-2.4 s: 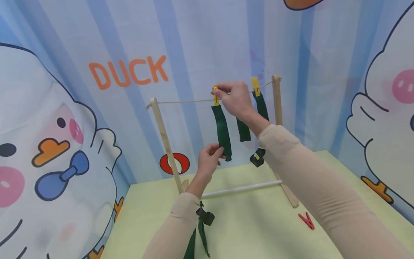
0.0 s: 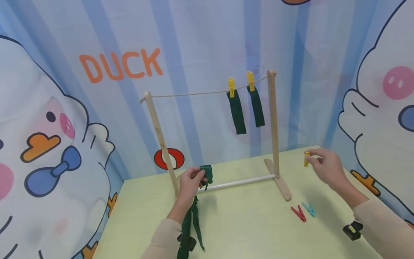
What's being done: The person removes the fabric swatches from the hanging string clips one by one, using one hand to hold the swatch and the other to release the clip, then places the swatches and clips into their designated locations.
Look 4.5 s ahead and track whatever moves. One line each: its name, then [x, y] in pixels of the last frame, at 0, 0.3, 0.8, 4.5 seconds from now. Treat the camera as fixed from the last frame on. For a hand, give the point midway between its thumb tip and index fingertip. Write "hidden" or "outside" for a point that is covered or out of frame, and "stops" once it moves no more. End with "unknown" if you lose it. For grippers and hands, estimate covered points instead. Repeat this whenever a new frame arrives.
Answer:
dark green fabric strip: [207, 175] [209, 180] [209, 187] [211, 219]
yellow clothespin: [307, 159] [312, 174] [314, 188] [323, 214]
left hand: [204, 167] [206, 172] [207, 176] [209, 213]
right hand: [298, 152] [301, 165] [304, 177] [310, 201]

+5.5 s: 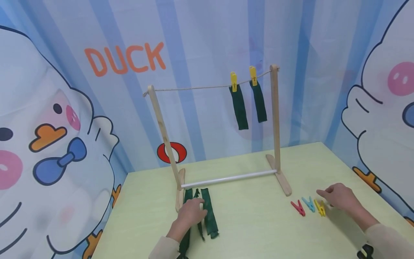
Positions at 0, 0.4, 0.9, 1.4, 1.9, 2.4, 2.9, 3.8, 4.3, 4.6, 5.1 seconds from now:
left hand: [205, 200] [204, 196] [204, 187] [207, 174] [210, 162] [211, 154] [215, 148] [225, 138] [229, 134] [233, 130] [235, 124]

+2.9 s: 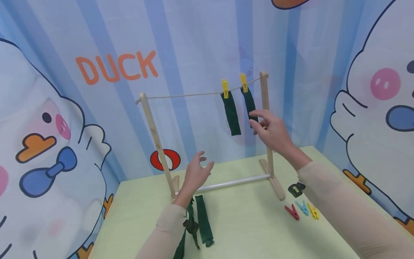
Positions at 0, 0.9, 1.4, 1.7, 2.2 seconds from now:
left hand: [209, 153] [218, 143] [222, 139] [226, 135] [227, 129]
right hand: [246, 119] [232, 98] [226, 90] [224, 89] [221, 86]

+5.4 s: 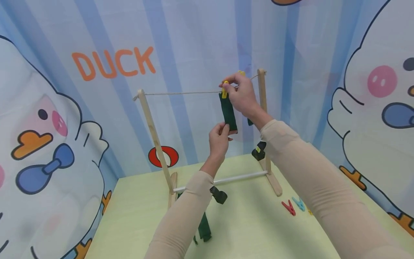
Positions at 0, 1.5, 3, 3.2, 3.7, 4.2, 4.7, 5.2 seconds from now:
dark green fabric strip: [228, 113] [226, 131] [216, 157] [213, 162] [212, 169] [213, 177] [215, 188] [216, 192]
yellow clothespin: [224, 89] [223, 89] [268, 135] [278, 139] [301, 157] [308, 179] [316, 196] [317, 203]
left hand: [228, 124] [223, 129] [214, 153] [212, 157] [210, 163] [211, 171] [213, 181] [213, 184]
right hand: [222, 87] [222, 88] [261, 131] [271, 135] [291, 150] [296, 169] [305, 184] [306, 191]

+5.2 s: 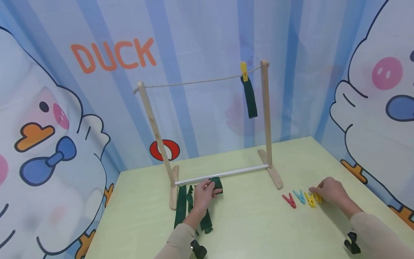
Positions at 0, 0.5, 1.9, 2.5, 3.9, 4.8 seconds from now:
dark green fabric strip: [217, 186] [216, 191] [216, 202] stops
left hand: [214, 178] [213, 184] [209, 201] [207, 199] [209, 178] [217, 157]
right hand: [306, 185] [305, 188] [306, 185] [307, 184] [294, 161] [285, 131]

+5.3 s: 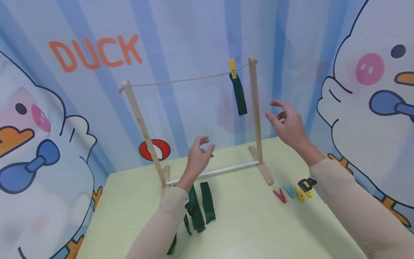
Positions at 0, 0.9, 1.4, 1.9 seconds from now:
left hand: [211, 140] [218, 121] [221, 115] [224, 110]
right hand: [263, 109] [248, 78] [241, 71] [236, 69]

